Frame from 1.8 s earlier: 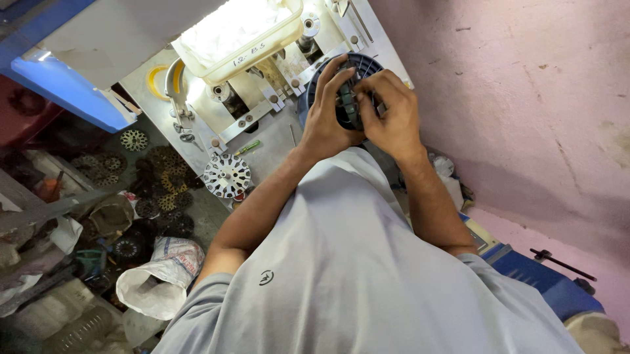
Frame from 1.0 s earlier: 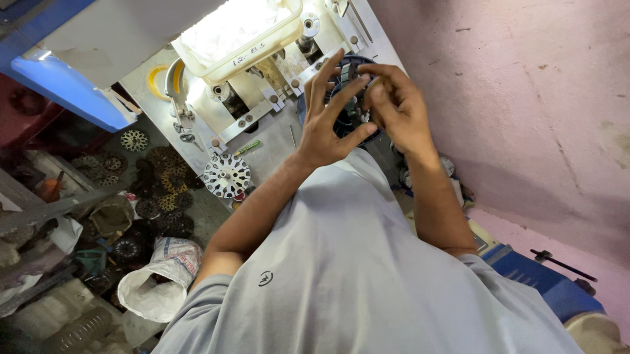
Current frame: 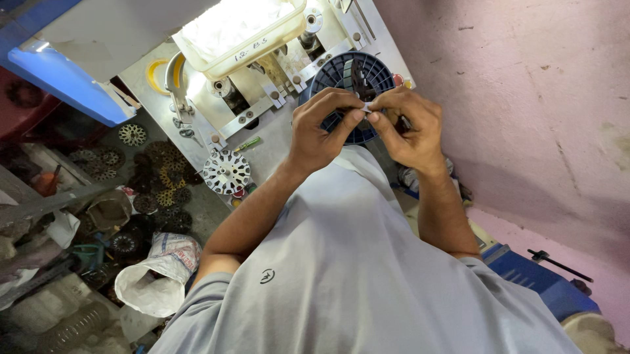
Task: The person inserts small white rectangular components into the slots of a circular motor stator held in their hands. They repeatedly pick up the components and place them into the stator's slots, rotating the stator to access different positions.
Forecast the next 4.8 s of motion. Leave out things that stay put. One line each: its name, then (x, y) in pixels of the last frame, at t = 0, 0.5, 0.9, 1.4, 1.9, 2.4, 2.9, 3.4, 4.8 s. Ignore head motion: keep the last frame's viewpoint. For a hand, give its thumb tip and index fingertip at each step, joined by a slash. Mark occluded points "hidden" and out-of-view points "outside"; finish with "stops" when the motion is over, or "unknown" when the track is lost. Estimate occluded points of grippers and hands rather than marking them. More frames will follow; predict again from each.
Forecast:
dark green motor stator: (352, 77) (352, 77) (353, 99) (353, 101) (356, 84) stops
small white paper insert: (366, 108) (361, 101) (360, 94) (358, 97) hidden hidden hidden hidden hidden
small white paper insert: hidden hidden hidden hidden hidden (377, 110) (370, 106) (360, 110) hidden
left hand: (363, 111)/(360, 106) (363, 113)/(357, 97) (380, 129)/(349, 63) (378, 132)/(348, 67) (377, 119)/(377, 113) (369, 112)/(364, 107) (370, 111)/(366, 102) (352, 113)/(354, 111) (381, 127)/(366, 85)
right hand: (371, 111)/(375, 106) (369, 102)/(369, 91) (367, 91)/(364, 83) (364, 96)/(365, 87) (417, 67)/(361, 80) (397, 86)/(374, 94) (377, 102)/(381, 96) (364, 114)/(369, 105) (404, 70)/(372, 79)

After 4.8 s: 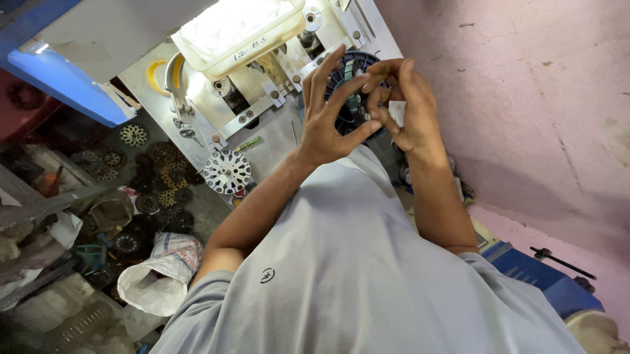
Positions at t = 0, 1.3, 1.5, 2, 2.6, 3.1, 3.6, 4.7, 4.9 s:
dark green motor stator: (353, 87) (353, 87) (353, 87) (353, 87) (353, 87) (352, 97) (355, 101) (334, 156) (350, 152)
small white paper insert: hidden (361, 101) (360, 107) (364, 101) (368, 77) (356, 85) (356, 92) hidden hidden
left hand: (381, 122)/(365, 80) (358, 96)/(353, 88) (354, 97)/(349, 82) (358, 106)/(355, 101) (374, 124)/(350, 58) (377, 124)/(353, 61) (375, 128)/(354, 63) (315, 178)/(305, 165) (314, 177)/(306, 166)
right hand: (404, 64)/(372, 74) (381, 100)/(385, 87) (366, 110)/(369, 108) (369, 106)/(375, 98) (372, 82)/(374, 69) (362, 91)/(362, 73) (360, 91)/(362, 85) (329, 163)/(326, 168) (347, 154)/(344, 158)

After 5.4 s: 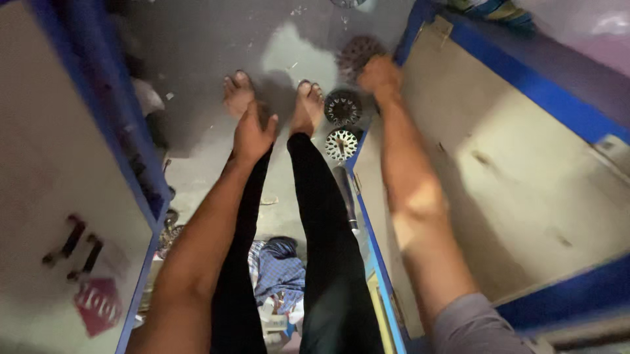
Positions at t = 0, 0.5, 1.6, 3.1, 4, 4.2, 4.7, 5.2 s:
rusty brown motor stator: (360, 59) outside hidden hidden hidden hidden hidden hidden
left hand: (280, 114)/(260, 95) (283, 275)/(228, 210) unknown
right hand: (362, 75)/(369, 69) (275, 276)/(272, 254) unknown

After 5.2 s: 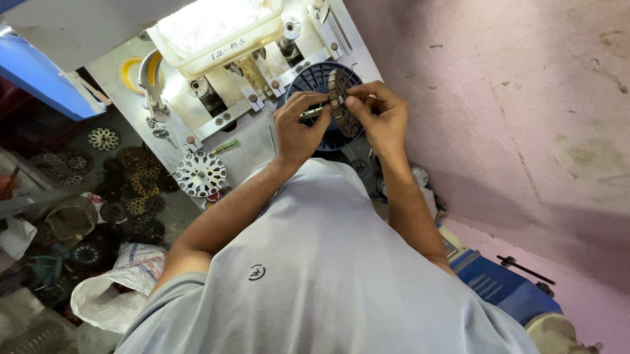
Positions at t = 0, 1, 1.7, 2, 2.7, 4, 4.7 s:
rusty brown motor stator: (342, 101) (341, 90) (341, 90) (338, 99) (341, 108) (349, 97) (330, 89)
small white paper insert: hidden (353, 115) (340, 125) (349, 89) (344, 109) hidden hidden
left hand: (328, 105)/(326, 94) (349, 115)/(342, 111) (336, 130)/(336, 126) (356, 139)/(328, 60) (360, 145)/(338, 77) (323, 113)/(322, 95) (359, 134)/(359, 125)
right hand: (354, 95)/(352, 91) (362, 118)/(364, 110) (346, 126)/(346, 114) (354, 94)/(353, 80) (350, 107)/(351, 99) (360, 106)/(366, 96) (397, 90)/(353, 100)

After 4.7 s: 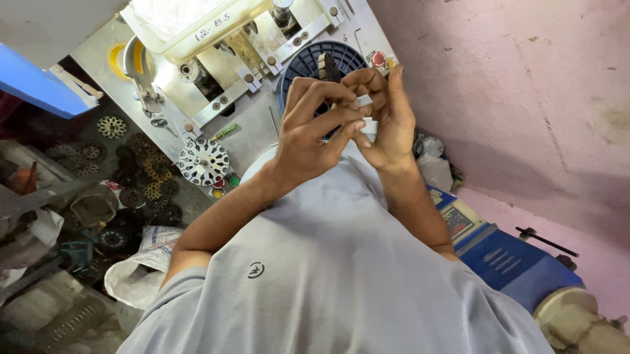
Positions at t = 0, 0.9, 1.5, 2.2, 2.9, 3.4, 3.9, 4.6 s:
rusty brown motor stator: (329, 71) (329, 71) (328, 97) (330, 95) (327, 77) (327, 77) (327, 77) (329, 92)
small white paper insert: (362, 101) (339, 117) (334, 92) (334, 95) hidden hidden hidden hidden
small white paper insert: hidden hidden hidden hidden hidden (344, 108) (342, 114) (338, 80)
left hand: (360, 124)/(359, 115) (334, 121)/(331, 117) (352, 137)/(318, 58) (354, 132)/(323, 64) (354, 119)/(356, 109) (339, 110)/(333, 104) (334, 119)/(335, 115) (356, 128)/(328, 54)
right hand: (404, 71)/(355, 84) (342, 118)/(347, 112) (343, 92)/(342, 80) (341, 103)/(343, 75) (397, 86)/(353, 56) (350, 110)/(353, 102) (344, 119)/(348, 116) (344, 84)/(342, 71)

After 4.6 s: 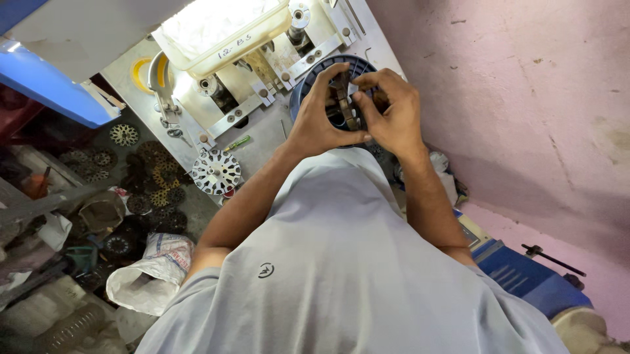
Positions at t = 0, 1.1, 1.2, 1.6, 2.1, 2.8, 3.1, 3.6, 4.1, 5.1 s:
rusty brown motor stator: (345, 100) (342, 88) (342, 88) (342, 88) (342, 88) (342, 88) (342, 88) (349, 101) (351, 108) (348, 66)
bunch of white paper inserts: hidden (391, 127) (387, 134) (388, 146) (402, 143) hidden hidden hidden hidden (383, 136)
small white paper insert: hidden hidden hidden (375, 124) (368, 115) (368, 118) (355, 117) (354, 91) (357, 106) hidden
left hand: (369, 136)/(344, 64) (380, 138)/(366, 94) (381, 137)/(378, 119) (369, 123)/(362, 119) (359, 116)/(354, 112) (362, 125)/(359, 117) (349, 124)/(349, 120) (371, 139)/(343, 61) (371, 141)/(352, 79) (377, 132)/(375, 120)
right hand: (358, 93)/(358, 81) (403, 77)/(369, 76) (423, 72)/(370, 74) (394, 107)/(372, 104) (401, 120)/(398, 109) (375, 121)/(381, 116) (360, 119)/(363, 113) (360, 92)/(360, 80) (363, 108)/(365, 91) (421, 90)/(370, 74)

